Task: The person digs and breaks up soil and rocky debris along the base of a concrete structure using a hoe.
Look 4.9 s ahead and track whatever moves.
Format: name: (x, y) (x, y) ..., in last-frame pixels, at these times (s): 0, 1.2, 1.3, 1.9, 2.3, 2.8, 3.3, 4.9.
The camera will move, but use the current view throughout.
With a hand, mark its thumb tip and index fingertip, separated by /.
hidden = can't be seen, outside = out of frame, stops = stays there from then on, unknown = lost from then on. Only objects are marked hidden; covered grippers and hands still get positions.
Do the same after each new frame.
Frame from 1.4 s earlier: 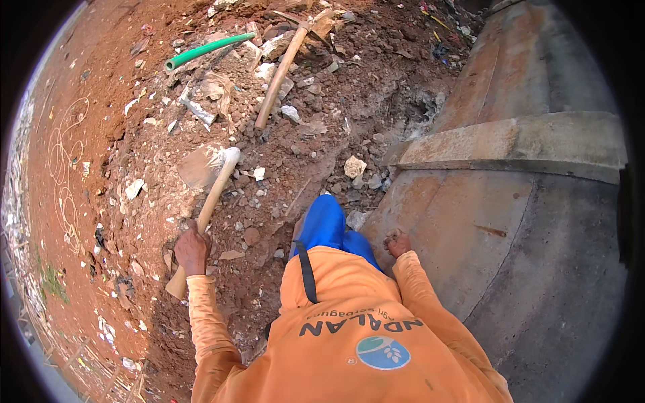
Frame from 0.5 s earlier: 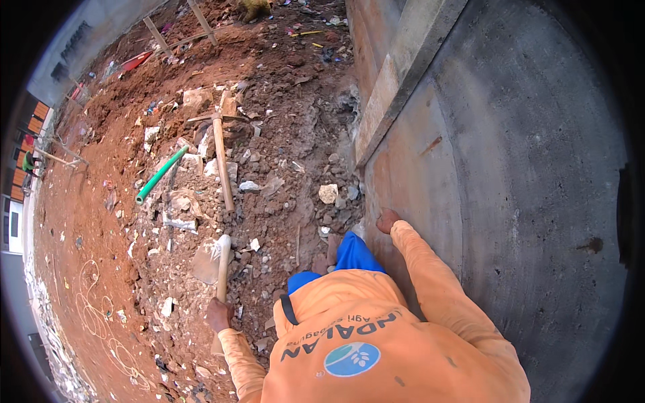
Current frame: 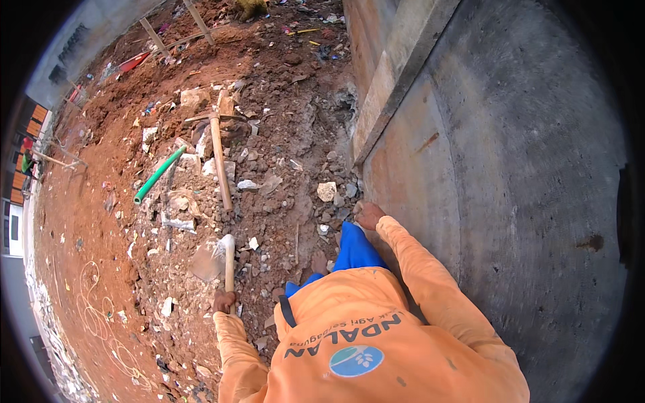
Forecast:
wooden-handled hoe: (229, 272) (342, 162) (338, 145) (343, 163) (338, 172) (341, 198) (339, 214) (333, 166)
left hand: (234, 296)/(233, 301) (347, 211)/(344, 206) (345, 189)/(341, 187) (346, 186)/(344, 184) (349, 205)/(346, 205) (345, 235)/(343, 235) (351, 249)/(347, 249) (343, 226)/(340, 226)
right hand: (356, 218)/(357, 212) (337, 160)/(339, 161) (332, 147)/(335, 147) (339, 148)/(341, 150) (334, 173)/(339, 171) (338, 199)/(341, 200) (336, 218)/(341, 220) (326, 165)/(331, 163)

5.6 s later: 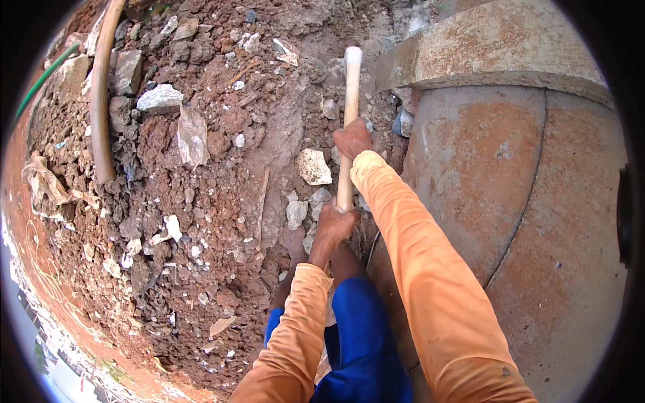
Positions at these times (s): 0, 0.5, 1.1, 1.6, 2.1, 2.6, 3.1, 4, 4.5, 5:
wooden-handled hoe: (351, 119) (380, 141) (362, 109) (360, 194) (235, 338) (275, 299) (375, 74) (337, 220) (198, 358) outside
left hand: (354, 213)/(349, 208) (362, 275)/(356, 264) (375, 194)/(368, 188) (352, 301)/(341, 285) outside outside (379, 174)/(373, 169) (344, 315)/(338, 316) outside outside
right hand: (341, 133)/(351, 128) (360, 197)/(368, 189) (350, 123)/(358, 123) (347, 214)/(349, 217) (241, 286)/(243, 290) (259, 288)/(263, 291) (364, 86)/(366, 93) (329, 225)/(328, 229) (238, 238)/(237, 243) outside

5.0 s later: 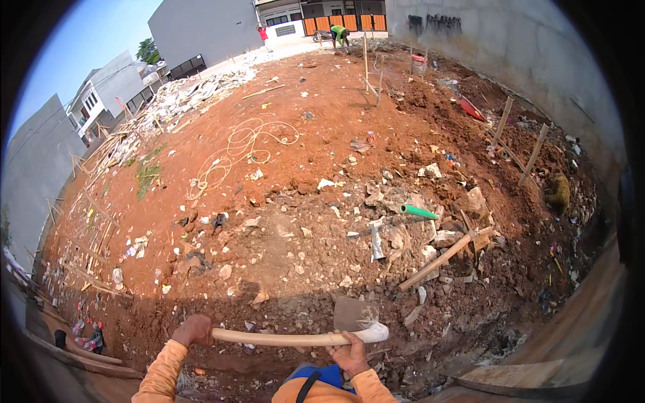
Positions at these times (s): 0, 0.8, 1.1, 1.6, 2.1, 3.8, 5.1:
wooden-handled hoe: (317, 340) (358, 370) (342, 346) (283, 295) (286, 302) (295, 331) (362, 399)
left hand: (211, 336)/(203, 333) (307, 370)/(312, 362) (322, 374)/(324, 365) (278, 320)/(276, 318) (279, 321)/(273, 316) (270, 345)/(271, 339) outside
right hand: (345, 333)/(341, 332) (384, 365)/(383, 366) (356, 365)/(357, 364) outside outside outside (375, 390)/(374, 393)

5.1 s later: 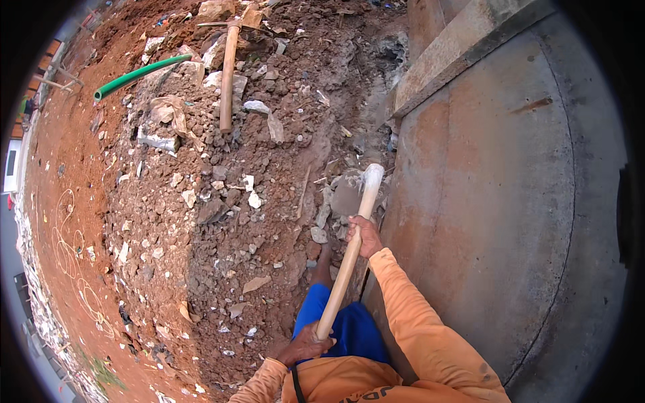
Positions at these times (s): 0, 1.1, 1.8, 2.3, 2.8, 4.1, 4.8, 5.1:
wooden-handled hoe: (356, 240) (341, 201) (262, 273) (295, 277) (362, 156) (230, 315) (197, 386) (172, 378)
left hand: (334, 342)/(328, 334) (353, 260)/(350, 259) (195, 373)/(195, 360) (261, 380)/(258, 373) (356, 211)/(352, 208) (166, 391)/(167, 379) outside/(183, 402) (169, 391)/(166, 391)
right hand: (350, 217)/(355, 219) (335, 208)/(341, 208) (273, 244)/(273, 247) (286, 264)/(289, 265) (354, 164)/(354, 169) (275, 257)/(270, 258) (330, 274)/(328, 269) (393, 273)/(391, 277)

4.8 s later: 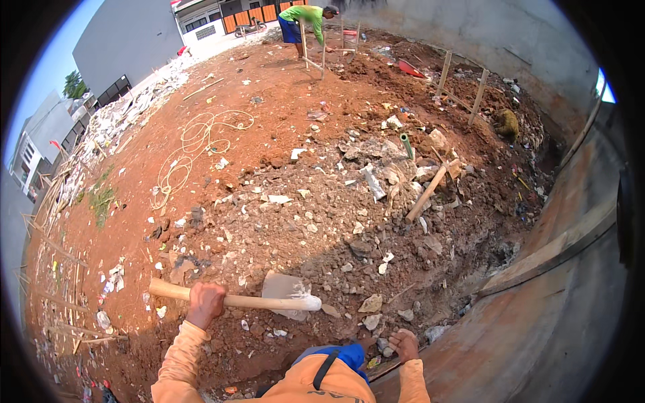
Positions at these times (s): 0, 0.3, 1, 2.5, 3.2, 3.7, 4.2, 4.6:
wooden-handled hoe: (257, 302) (230, 277) (221, 290) (232, 287) (232, 288) (237, 289) stops
left hand: (221, 300)/(222, 295) (210, 279)/(208, 276) (213, 298)/(208, 291) (219, 295)/(216, 290) (219, 296)/(216, 291) (222, 297)/(221, 293) stops
right hand: (399, 335)/(399, 333) (415, 375)/(412, 376) (379, 388)/(379, 387) outside outside outside outside outside

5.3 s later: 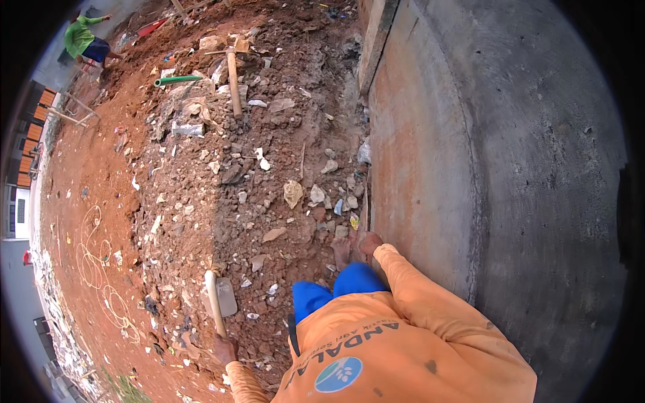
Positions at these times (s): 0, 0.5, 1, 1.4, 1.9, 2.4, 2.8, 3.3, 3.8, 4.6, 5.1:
wooden-handled hoe: (216, 307) (219, 315) (251, 306) (338, 237) (343, 155) (335, 178) (342, 210) (348, 224) (302, 266) (336, 283) (354, 262)
left hand: (226, 337)/(219, 334) (231, 335)/(227, 336) (271, 343)/(264, 340) (333, 299)/(327, 295) (348, 193)/(345, 192) (346, 219)/(345, 219) (347, 258)/(342, 254) (353, 272)/(347, 270) (268, 330)/(266, 321) (290, 281)/(288, 276) (323, 237)/(320, 229)
right hand: (360, 243)/(360, 242) (335, 269)/(338, 268) (277, 299)/(280, 301) (329, 231)/(326, 232) (338, 148)/(341, 151) (331, 179)/(335, 176) (339, 207)/(341, 210) (343, 223)/(344, 226) (312, 240)/(315, 242) (327, 278)/(331, 281) (344, 268)/(348, 270)

